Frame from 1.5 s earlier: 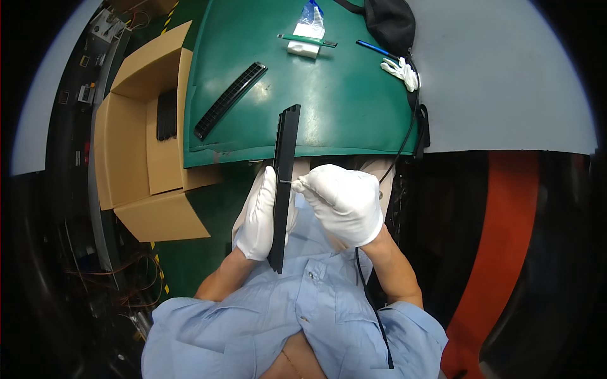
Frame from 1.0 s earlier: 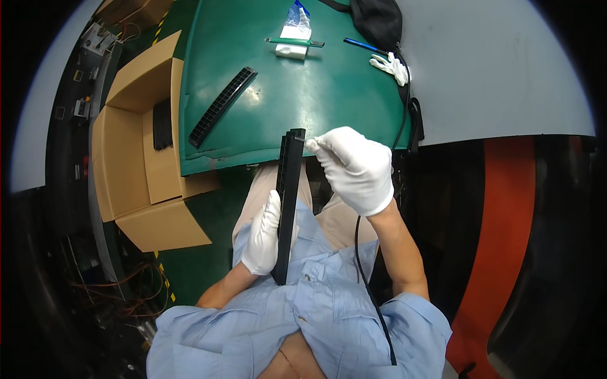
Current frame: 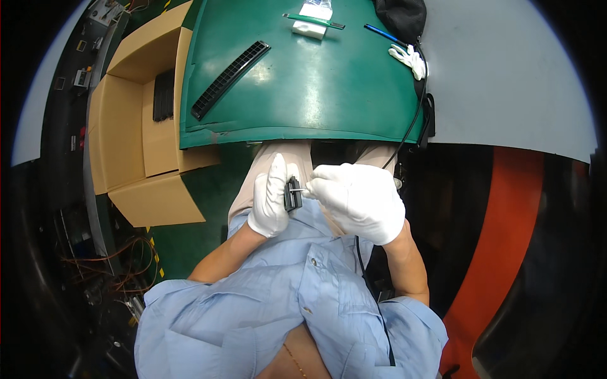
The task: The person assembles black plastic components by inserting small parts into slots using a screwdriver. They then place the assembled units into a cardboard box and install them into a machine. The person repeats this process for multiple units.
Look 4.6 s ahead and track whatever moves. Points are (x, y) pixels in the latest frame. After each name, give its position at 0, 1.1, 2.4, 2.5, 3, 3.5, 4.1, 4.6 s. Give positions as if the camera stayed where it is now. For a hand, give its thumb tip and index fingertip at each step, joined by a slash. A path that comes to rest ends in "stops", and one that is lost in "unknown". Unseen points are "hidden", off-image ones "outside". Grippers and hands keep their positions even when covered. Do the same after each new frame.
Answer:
black plastic grille: (293, 194) (276, 193) (303, 147) (306, 144) (314, 141) (301, 140) (291, 163) (292, 169)
black plastic grille: (230, 78) (230, 78) (234, 72) (233, 71) (252, 132) (286, 155) (285, 167) (287, 173)
yellow-handled screwdriver: (309, 190) hidden (358, 76) stops
left hand: (272, 157)/(291, 197) (246, 155)/(277, 200) (240, 80)/(219, 67) (239, 80)/(220, 70) (254, 126)/(263, 113) (282, 148)/(306, 122) (235, 110)/(233, 94) (250, 108)/(250, 99)
right hand: (324, 199)/(316, 189) (327, 135)/(326, 132) (303, 164)/(305, 167) (306, 158)/(307, 163) (325, 152)/(312, 159) (339, 137)/(300, 156) (296, 210)/(293, 193) (336, 151)/(286, 176)

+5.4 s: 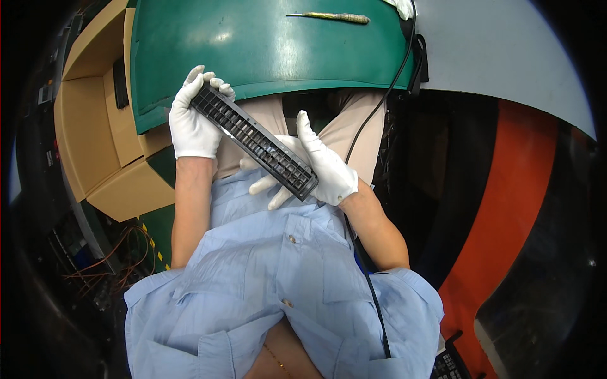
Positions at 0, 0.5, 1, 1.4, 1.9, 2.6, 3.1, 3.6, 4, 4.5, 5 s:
black plastic grille: (258, 138) (256, 138) (255, 144) (253, 144) (235, 133) (244, 145) (240, 140) (241, 138) (246, 139) (244, 137) (176, 89)
black plastic grille: (252, 143) (252, 143) (256, 142) (252, 145) (240, 127) (250, 139) (246, 135) (247, 134) (252, 134) (249, 134) (181, 81)
left hand: (197, 79)/(197, 69) (198, 79)/(197, 68) (203, 80)/(205, 68) (201, 79)/(206, 65) (177, 69)/(196, 62) (190, 76)/(194, 62) (158, 89)/(195, 64) (159, 85)/(199, 63) (158, 88)/(203, 62) (162, 81)/(208, 61) (172, 87)/(176, 79)
right hand: (310, 106)/(250, 142) (307, 109)/(249, 144) (309, 112)/(251, 146) (267, 175)/(254, 153) (261, 181)/(275, 129) (286, 160)/(268, 151) (300, 140)/(268, 152) (306, 135)/(268, 158) (314, 143)/(274, 171) (294, 158)/(270, 164) (201, 148)/(209, 100)

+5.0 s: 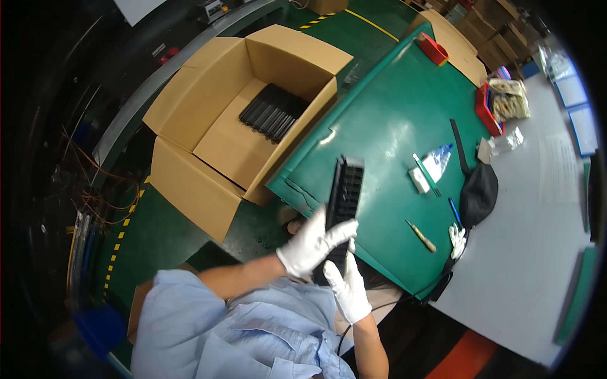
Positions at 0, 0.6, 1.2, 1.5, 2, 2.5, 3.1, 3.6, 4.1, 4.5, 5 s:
black plastic grille: (339, 216) (243, 106) (251, 100) (254, 105) hidden hidden hidden hidden hidden hidden hidden
black plastic grille: (344, 214) (246, 106) (254, 100) (258, 105) hidden hidden hidden hidden hidden hidden hidden
orange sliding machine door with window: (465, 360) (465, 360) (465, 360) (465, 360) (465, 360) hidden (521, 378) (576, 262) (582, 218) (580, 254) (517, 304)
left hand: (353, 227)/(350, 216) (247, 110)/(239, 102) (254, 101)/(246, 95) (264, 103)/(250, 94) (265, 82)/(252, 76) (507, 74)/(501, 41) unknown
right hand: (324, 266)/(342, 238) (417, 325)/(407, 319) (419, 344)/(406, 340) (428, 348)/(411, 346) unknown

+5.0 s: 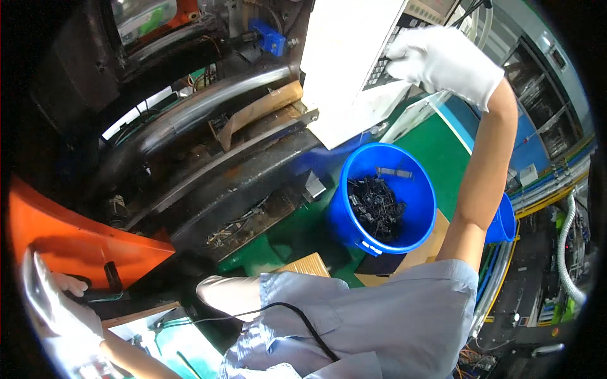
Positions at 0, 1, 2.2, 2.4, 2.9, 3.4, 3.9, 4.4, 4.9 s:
orange sliding machine door with window: (71, 242) hidden hidden hidden (111, 93) (150, 75) (126, 161) stops
black plastic grille: (97, 28) (110, 29) (141, 13) outside (456, 79) (464, 185) (299, 258) outside outside
black plastic grille: hidden hidden (170, 6) outside (460, 112) (417, 118) (363, 128) outside (205, 367)
left hand: (41, 266)/(29, 251) (66, 321)/(60, 323) (62, 307)/(54, 303) (55, 297)/(59, 272) (271, 111)/(248, 122) (380, 83)/(363, 82) (292, 72)/(318, 107) outside outside
right hand: (388, 69)/(383, 57) (97, 5)/outside outside unknown

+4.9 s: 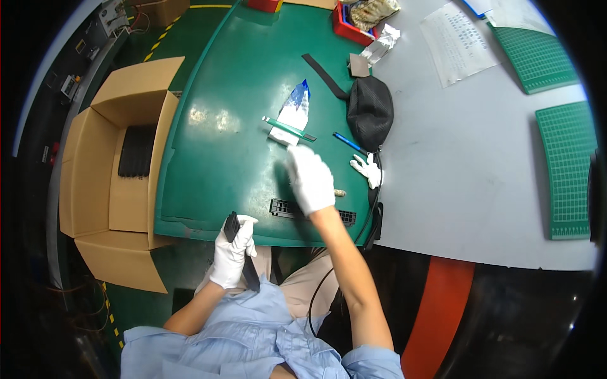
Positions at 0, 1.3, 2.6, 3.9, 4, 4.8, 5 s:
white and blue plastic packet: (292, 116) (291, 140) (299, 204) (294, 103) (290, 108) stops
green utility knife: (289, 129) (289, 129) (289, 129) (289, 129) (319, 118) (297, 116) (300, 123)
black plastic grille: (243, 254) (251, 243) (259, 253) (243, 166) (244, 166) (248, 162) (268, 160)
left hand: (249, 223)/(252, 223) (274, 242)/(260, 241) (276, 254)/(273, 243) (271, 156)/(279, 126) (272, 154)/(281, 129) (273, 154)/(278, 135) (276, 167)/(276, 148)
right hand: (288, 168)/(294, 148) (287, 152)/(283, 162) (273, 230)/(288, 208) (285, 124)/(296, 128) (301, 123)/(314, 124) (304, 130)/(312, 125) (308, 153)/(317, 146)

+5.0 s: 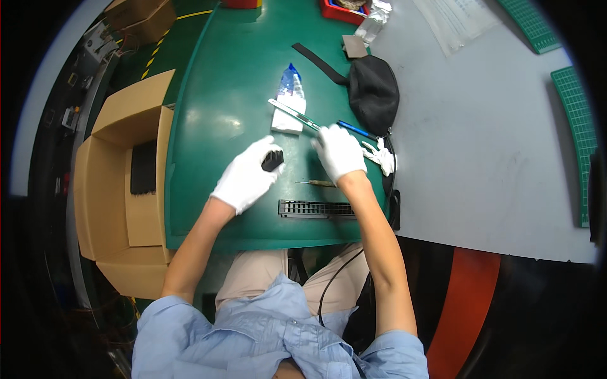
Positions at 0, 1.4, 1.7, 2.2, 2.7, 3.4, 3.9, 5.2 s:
yellow-handled screwdriver: (322, 183) (299, 298) (327, 287) (345, 319) (287, 335) (271, 309) (273, 326) (271, 344)
black plastic grille: (269, 162) (239, 291) (274, 300) (262, 304) (247, 284) (259, 282) (259, 282) (256, 294)
left hand: (279, 168)/(277, 148) (271, 298)/(281, 290) (277, 296)/(287, 288) (299, 324)/(316, 306) (235, 266)/(247, 248) (260, 266)/(273, 260) (258, 267)/(272, 262) (243, 275)/(272, 281)
right hand: (314, 147)/(323, 139) (272, 308)/(284, 296) (305, 281)/(297, 289) (313, 333)/(314, 321) (264, 322)/(271, 311) (281, 309)/(276, 306) (285, 327)/(277, 325) (276, 343)/(275, 340)

